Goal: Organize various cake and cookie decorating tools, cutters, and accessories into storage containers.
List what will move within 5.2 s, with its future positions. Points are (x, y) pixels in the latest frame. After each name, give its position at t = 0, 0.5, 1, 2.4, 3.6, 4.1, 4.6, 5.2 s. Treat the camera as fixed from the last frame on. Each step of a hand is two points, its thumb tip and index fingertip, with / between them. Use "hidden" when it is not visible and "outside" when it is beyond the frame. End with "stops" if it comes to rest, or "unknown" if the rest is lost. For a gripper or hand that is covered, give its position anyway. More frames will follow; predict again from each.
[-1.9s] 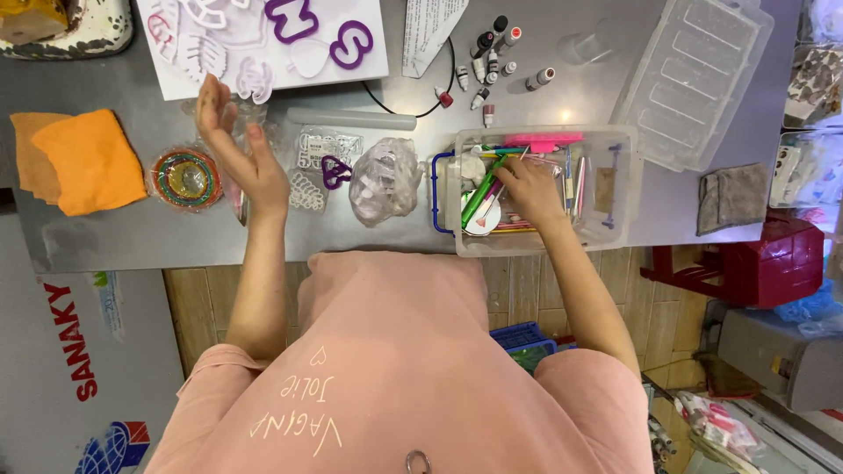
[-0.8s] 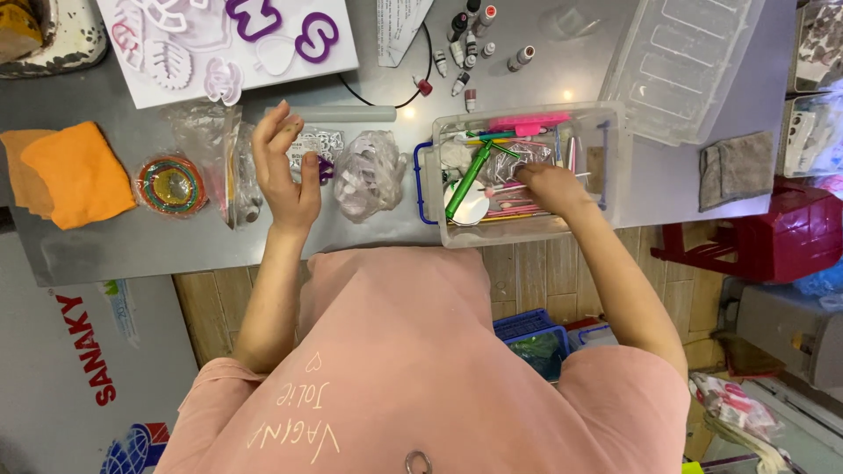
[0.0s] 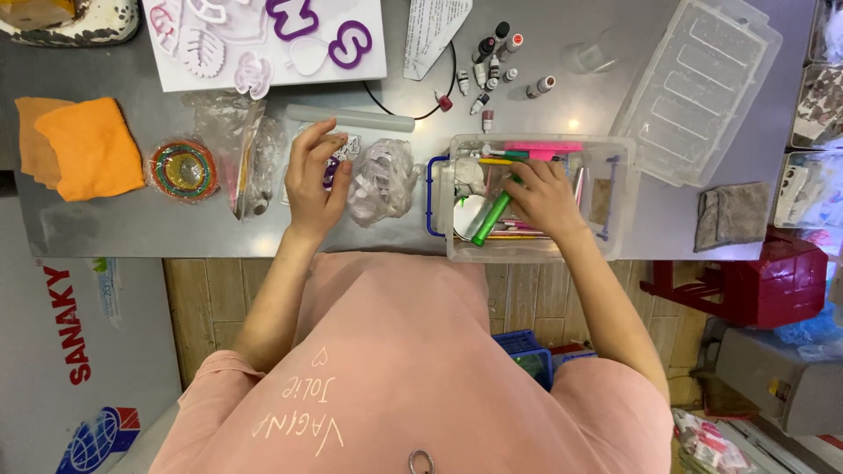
green metal extruder: (494, 216) (626, 82) (585, 99) (569, 91) stops
clear hexagonal cutter set: (520, 186) (520, 186) (520, 186) (317, 145) (289, 121) stops
pink perforated stencil mold: (543, 147) (543, 147) (543, 147) (543, 147) (545, 159) (296, 149) (301, 161) (306, 153)
bunch of yellow, teal and blue modeling tools: (499, 157) (499, 157) (499, 157) (499, 157) (499, 157) (499, 157) (485, 168) (513, 106)
left hand: (348, 157)/(340, 138) (399, 186)/(403, 169) (401, 207)/(408, 192) (367, 227)/(381, 211) (524, 165)/(526, 156) (300, 178)/(302, 185) (344, 182)/(329, 165) (409, 226)/(393, 200)
right hand: (510, 196)/(504, 183) (639, 106)/(648, 106) (597, 125)/(599, 115) (314, 178)/(298, 124) (503, 304)/(503, 296) (614, 261)/(624, 254) (505, 181)/(504, 168) (527, 123)/(524, 107)

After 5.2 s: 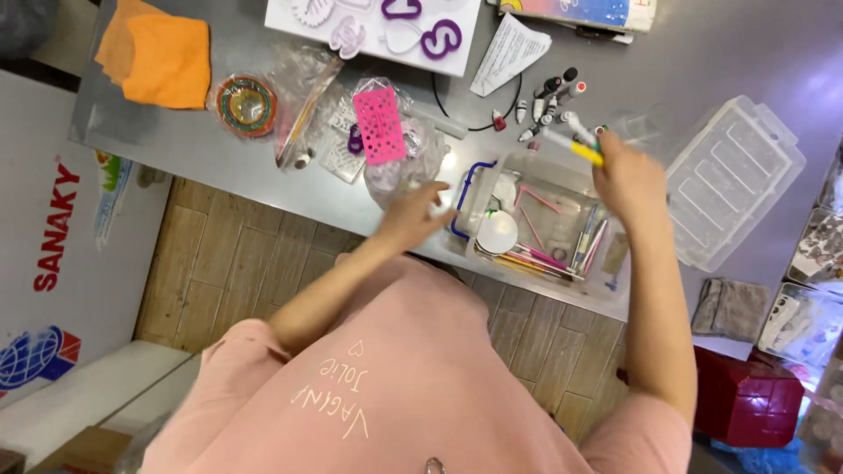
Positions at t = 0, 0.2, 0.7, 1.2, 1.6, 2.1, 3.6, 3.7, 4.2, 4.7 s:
bunch of yellow, teal and blue modeling tools: (584, 147) (540, 127) (514, 144) stops
round metal tin: (497, 233) (497, 233) (497, 233) (462, 230) (584, 226) (636, 264) (632, 252) stops
bunch of white, pink and pale blue sculpting tools: (590, 245) (590, 245) (590, 245) (590, 245) (590, 245) (590, 245) (557, 243) (565, 240) (634, 179) (627, 143)
clear plastic storage box with blue handle: (551, 230) (560, 228) (517, 226) stops
left hand: (454, 216)/(447, 189) (486, 223)/(478, 160) (441, 215)/(428, 159) stops
right hand: (591, 166)/(593, 152) (537, 147)/(543, 132) (495, 190)/(505, 183) (474, 234)/(488, 228) (600, 249)/(611, 235) (644, 283)/(645, 286) (553, 244)/(543, 236) (563, 241)/(550, 231) (620, 180)/(615, 172) (608, 154)/(606, 149)

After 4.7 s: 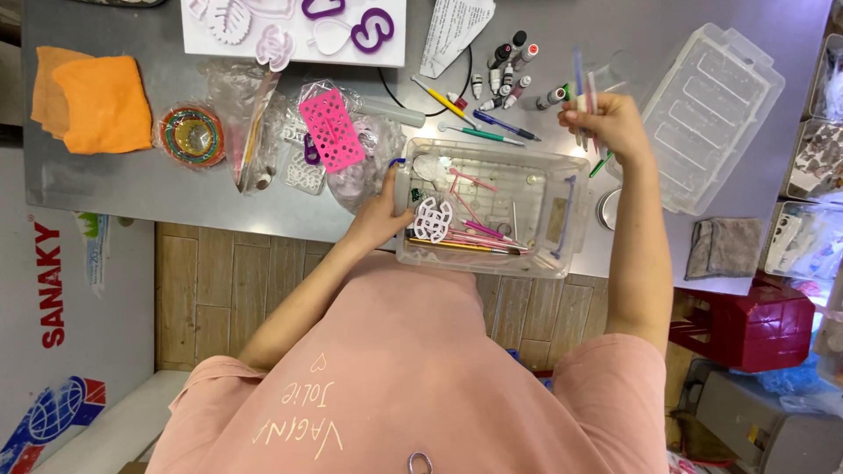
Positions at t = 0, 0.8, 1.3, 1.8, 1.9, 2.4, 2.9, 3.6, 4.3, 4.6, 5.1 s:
bunch of white, pink and pale blue sculpting tools: (585, 100) (537, 130) stops
bunch of paintbrushes and pink tools: (474, 238) (458, 239) (458, 243) (520, 178) (573, 144) (591, 123) (566, 138) stops
bunch of thin pink sticks: (468, 188) (468, 188) (468, 188) (468, 188) (468, 188) (468, 188) (468, 188) (456, 197) (447, 173) (472, 175) (504, 198)
clear plastic storage box with blue handle: (493, 208) (482, 203) (479, 202) (475, 208) (477, 209) (483, 214) (482, 209) (476, 204) stops
right hand: (568, 114)/(566, 109) (482, 245)/(472, 227) (460, 256)/(457, 241) (521, 195)/(507, 188) (564, 163)/(555, 159) (575, 129)/(581, 138) (591, 126)/(606, 125) (458, 205)/(465, 197) (440, 186)/(454, 177) (468, 185)/(475, 177) (497, 222)/(510, 215)

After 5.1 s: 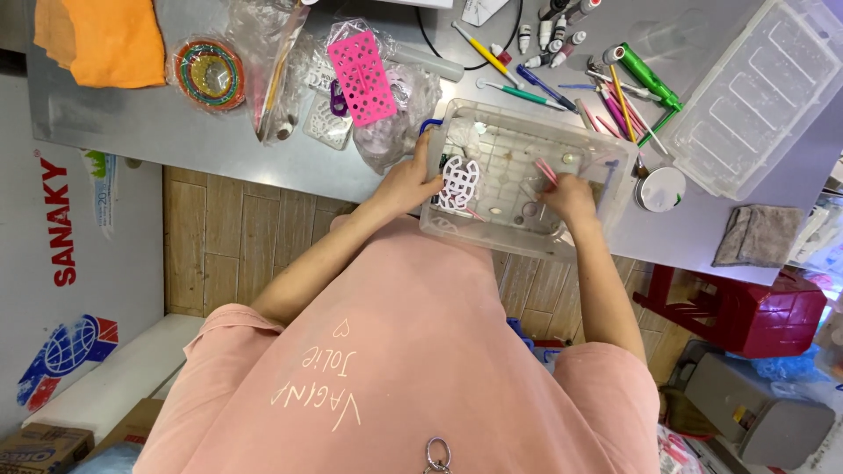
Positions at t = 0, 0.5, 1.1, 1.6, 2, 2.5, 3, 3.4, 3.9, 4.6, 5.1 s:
bunch of thin pink sticks: (548, 172) (533, 176) (536, 184) (527, 178) (570, 196) (546, 192) (676, 174) (642, 162) (719, 228) hidden hidden
small metal ring cutter: (531, 209) (531, 209) (531, 209) (531, 209) (531, 209) (531, 209) (531, 209) (531, 209) (538, 200) (550, 187) (485, 41)
left hand: (440, 181)/(421, 126) (435, 188)/(415, 135) (436, 187)/(417, 135) (437, 185)/(420, 133) (484, 215)/(489, 213) (481, 221)/(489, 217) (479, 187)/(488, 169) (517, 178)/(512, 168) (542, 231)/(555, 220) (551, 181)/(552, 175) (488, 47)/(483, 33)
right hand: (538, 198)/(552, 191) (543, 198)/(565, 191) (550, 196)/(565, 201) (526, 185)/(542, 178) (571, 183)/(562, 184) (532, 207)/(543, 199) (627, 184)/(633, 182) (616, 168)/(613, 161) (699, 221)/(686, 225) (602, 180)/(604, 169) (602, 166)/(595, 164)

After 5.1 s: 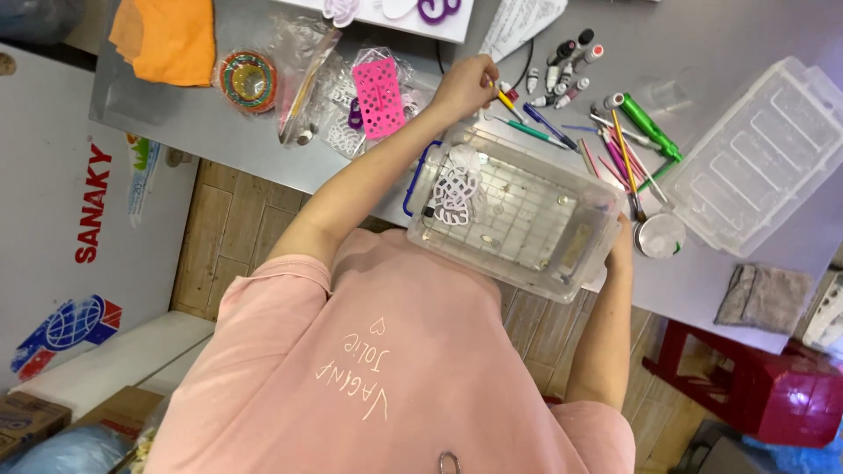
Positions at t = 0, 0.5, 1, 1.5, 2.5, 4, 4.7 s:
bunch of thin pink sticks: hidden (732, 223) (649, 131) (608, 171) stops
white lattice cutter: (453, 195) (453, 195) (453, 195) (453, 195) (526, 203) hidden hidden
white knotted dusting pouch: (462, 159) (462, 159) (462, 159) (462, 159) hidden (483, 182) (485, 219)
clear plastic storage box with blue handle: (519, 211) (520, 228) stops
left hand: (495, 90)/(492, 77) (501, 159)/(502, 124) (449, 131)/(483, 119) (380, 180)/(390, 175) (509, 217)/(512, 202) unknown
right hand: (602, 210)/(595, 208) (732, 207)/(705, 221) (620, 137)/(613, 141) (555, 153)/(553, 152) (540, 208)/(555, 190) (486, 203)/(501, 193) (492, 229)/(485, 214)

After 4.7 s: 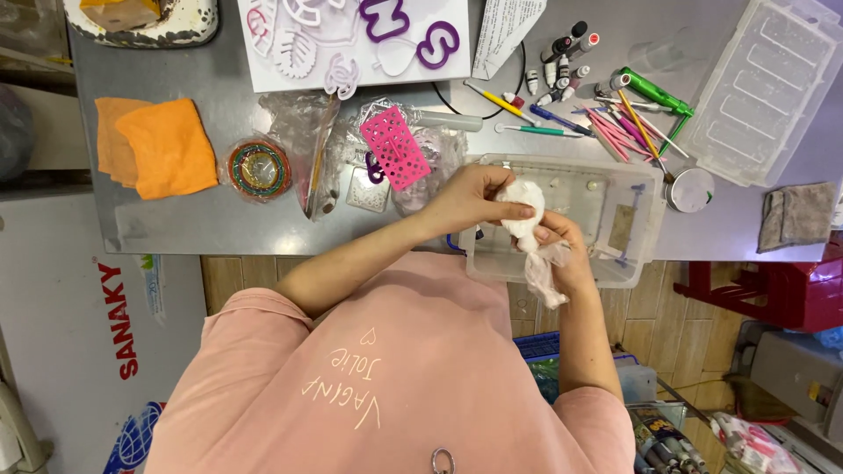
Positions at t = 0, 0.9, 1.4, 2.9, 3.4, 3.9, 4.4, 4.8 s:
small dark green metal piece: hidden (475, 222) (569, 121) hidden hidden hidden hidden hidden
small metal extruder discs: hidden hidden hidden (587, 231) (632, 278) (628, 268) (622, 252) (623, 256)
left hand: (526, 213)/(518, 206) (444, 200)/(446, 190) (428, 202)/(429, 193) (427, 195)/(430, 183) (541, 241)/(548, 240) (555, 229)/(557, 227) (585, 180)/(585, 176) (593, 170)/(590, 170)
right hand: (535, 228)/(521, 215) (477, 223)/(485, 216) (562, 127)/(569, 118) (603, 217)/(601, 211) (683, 270)/(657, 272) (663, 255)/(637, 242) (646, 240)/(631, 227) (645, 243)/(631, 234)

